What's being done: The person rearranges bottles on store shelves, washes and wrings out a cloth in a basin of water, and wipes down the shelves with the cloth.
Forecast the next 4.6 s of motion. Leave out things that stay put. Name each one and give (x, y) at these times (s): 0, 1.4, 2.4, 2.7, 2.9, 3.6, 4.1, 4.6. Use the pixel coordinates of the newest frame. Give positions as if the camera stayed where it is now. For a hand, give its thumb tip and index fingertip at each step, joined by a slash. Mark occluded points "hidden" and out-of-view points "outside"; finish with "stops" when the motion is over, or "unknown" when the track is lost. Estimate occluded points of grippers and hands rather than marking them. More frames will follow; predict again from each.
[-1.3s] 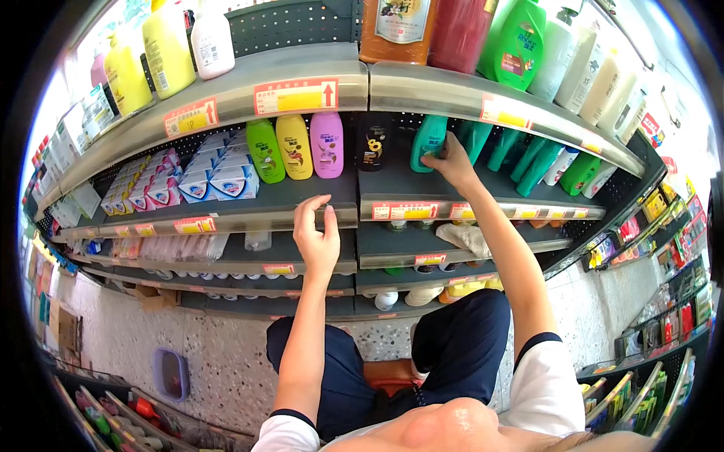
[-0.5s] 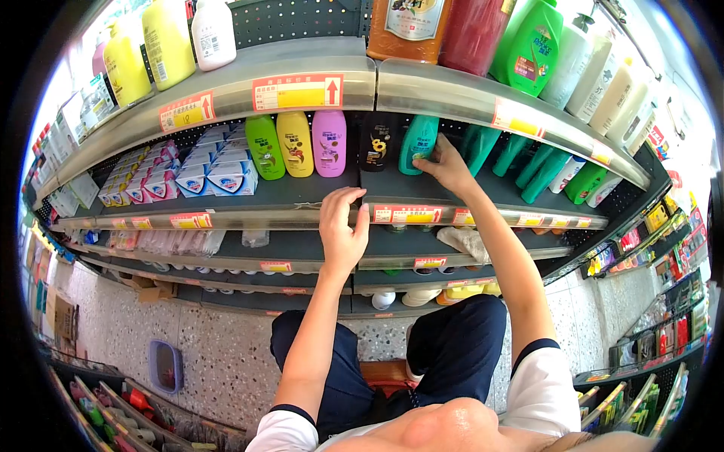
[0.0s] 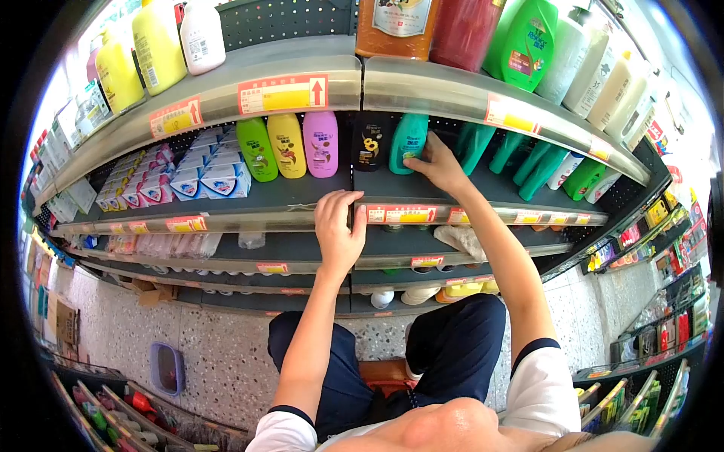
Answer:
teal shampoo bottle: (476, 148) (476, 148) (474, 149) (463, 149) (461, 148) (454, 154) (446, 152) (436, 146)
right hand: (406, 162)/(411, 138) (401, 162)/(406, 142) (474, 163)/(476, 139) (460, 168)/(468, 148) (453, 167)/(463, 150) (447, 186)/(463, 154) (437, 176)/(443, 149) (418, 164)/(449, 148)

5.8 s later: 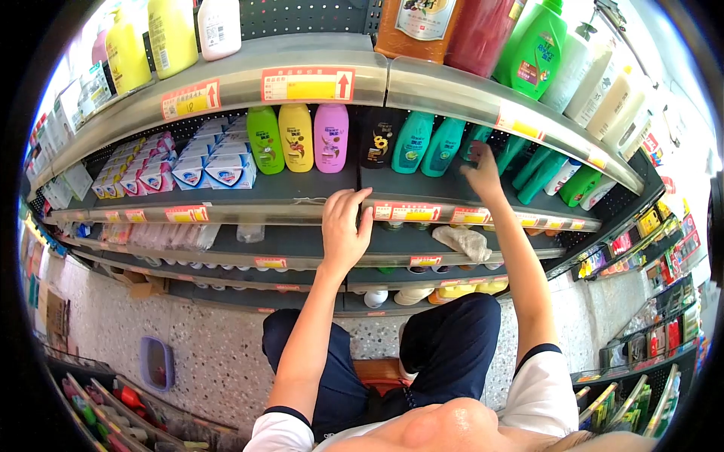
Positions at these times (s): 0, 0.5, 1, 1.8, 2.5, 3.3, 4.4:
teal shampoo bottle: (477, 138) (476, 141) (475, 147) (471, 153) stops
left hand: (368, 209)/(368, 191) (369, 209)/(368, 191) (370, 209)/(369, 191) (370, 209)/(369, 192) (371, 211)/(370, 193) (523, 187)/(518, 158) (508, 183)/(498, 165)
right hand: (458, 167)/(471, 143) (464, 147)/(483, 130) (461, 156)/(485, 146) (457, 170)/(476, 156) (480, 180)/(496, 165) (522, 195)/(528, 188) (511, 192)/(527, 179)

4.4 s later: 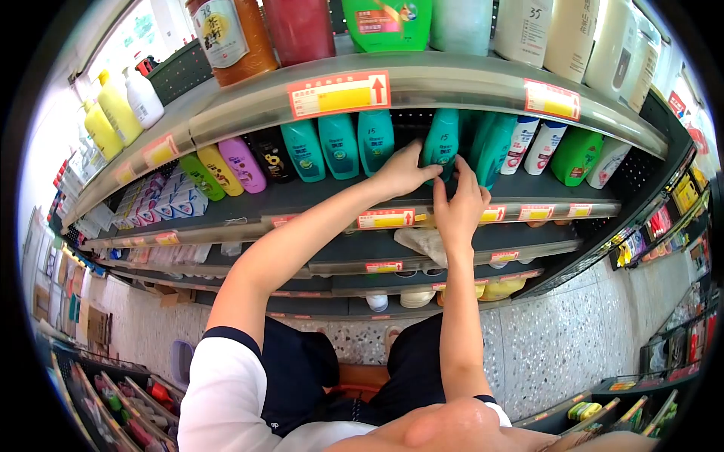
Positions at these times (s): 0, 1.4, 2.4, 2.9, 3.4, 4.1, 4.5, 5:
teal shampoo bottle: (440, 142) (412, 142) stops
teal shampoo bottle: (496, 148) (496, 148) (493, 152) (471, 152) (456, 147) (446, 143) stops
left hand: (440, 170)/(431, 149) (368, 217)/(369, 200) unknown
right hand: (440, 181)/(460, 159) (409, 166)/(432, 156) (481, 176)/(510, 151) (458, 179)/(485, 164) (445, 173)/(472, 161) (448, 167)/(461, 162) (487, 161)/(491, 151) (523, 172)/(528, 155)

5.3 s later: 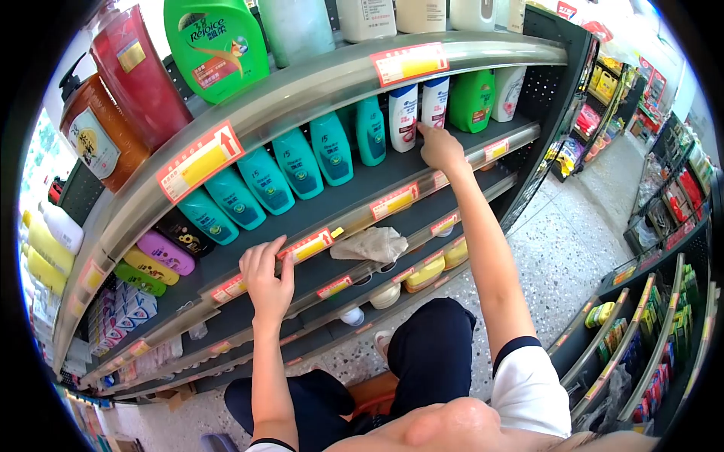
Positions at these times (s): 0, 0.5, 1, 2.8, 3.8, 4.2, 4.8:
white shampoo bottle with blue cap: (403, 118) (403, 118) (403, 118) (416, 108) stops
right hand: (429, 141)/(421, 125) (434, 143)/(429, 122) (413, 148)/(424, 123) (407, 139)/(429, 130) (408, 146)/(401, 131) (410, 148)/(406, 133) (382, 166)/(393, 137)

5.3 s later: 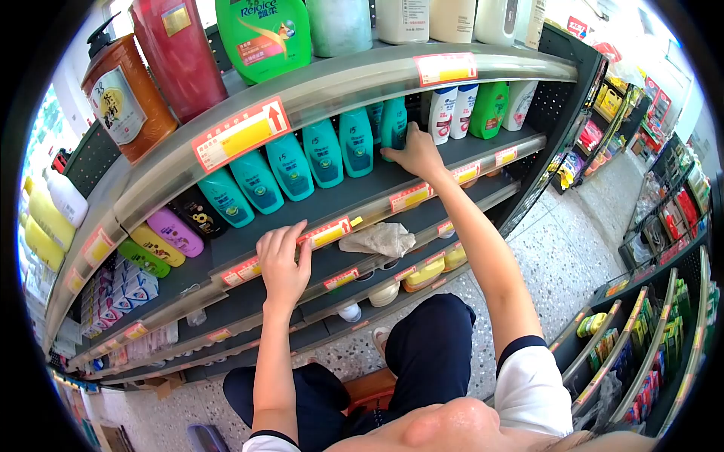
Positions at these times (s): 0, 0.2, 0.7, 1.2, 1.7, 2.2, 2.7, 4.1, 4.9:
teal shampoo bottle: (394, 127) (402, 123) (413, 119) (415, 118) (417, 118) (409, 127) stops
teal shampoo bottle: (376, 120) (376, 120) (376, 120) (376, 120) (376, 120) (376, 120) (376, 121) (398, 129) (386, 128)
left hand: (307, 242)/(303, 225) (307, 242)/(303, 225) (307, 241)/(303, 225) (307, 242)/(303, 225) (307, 241)/(303, 224) (306, 242)/(302, 225) (305, 242)/(301, 225) (300, 248)/(295, 232) (281, 325)/(279, 317)
right hand: (386, 154)/(411, 135) (392, 149)/(415, 135) (402, 145)/(421, 138) (403, 143)/(422, 139) (402, 143)/(426, 137) (408, 137)/(418, 127) (360, 81)/(366, 60) (391, 94)/(387, 75) (376, 177)/(375, 151)

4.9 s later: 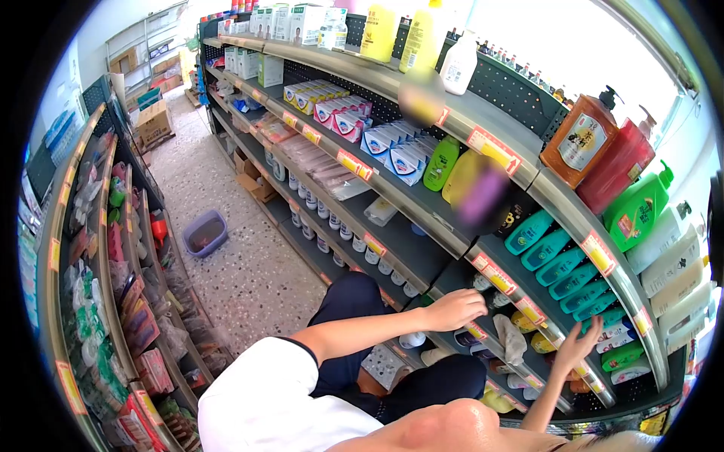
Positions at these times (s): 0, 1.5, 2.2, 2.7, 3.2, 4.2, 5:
red plastic stool: hidden hidden hidden hidden hidden (349, 409) (431, 435)
left hand: (478, 316)/(482, 312) (309, 297)/(316, 278) (333, 325)/(326, 301) (360, 338)/(354, 314) (346, 303)/(351, 299) (350, 307)/(357, 308) (341, 309)/(342, 309)
right hand: (582, 324)/(595, 316) (308, 283)/(300, 285) (334, 305)/(319, 319) (365, 293)/(353, 304) (405, 387)/(408, 393) (327, 427)/(323, 426) (426, 451)/(422, 449)

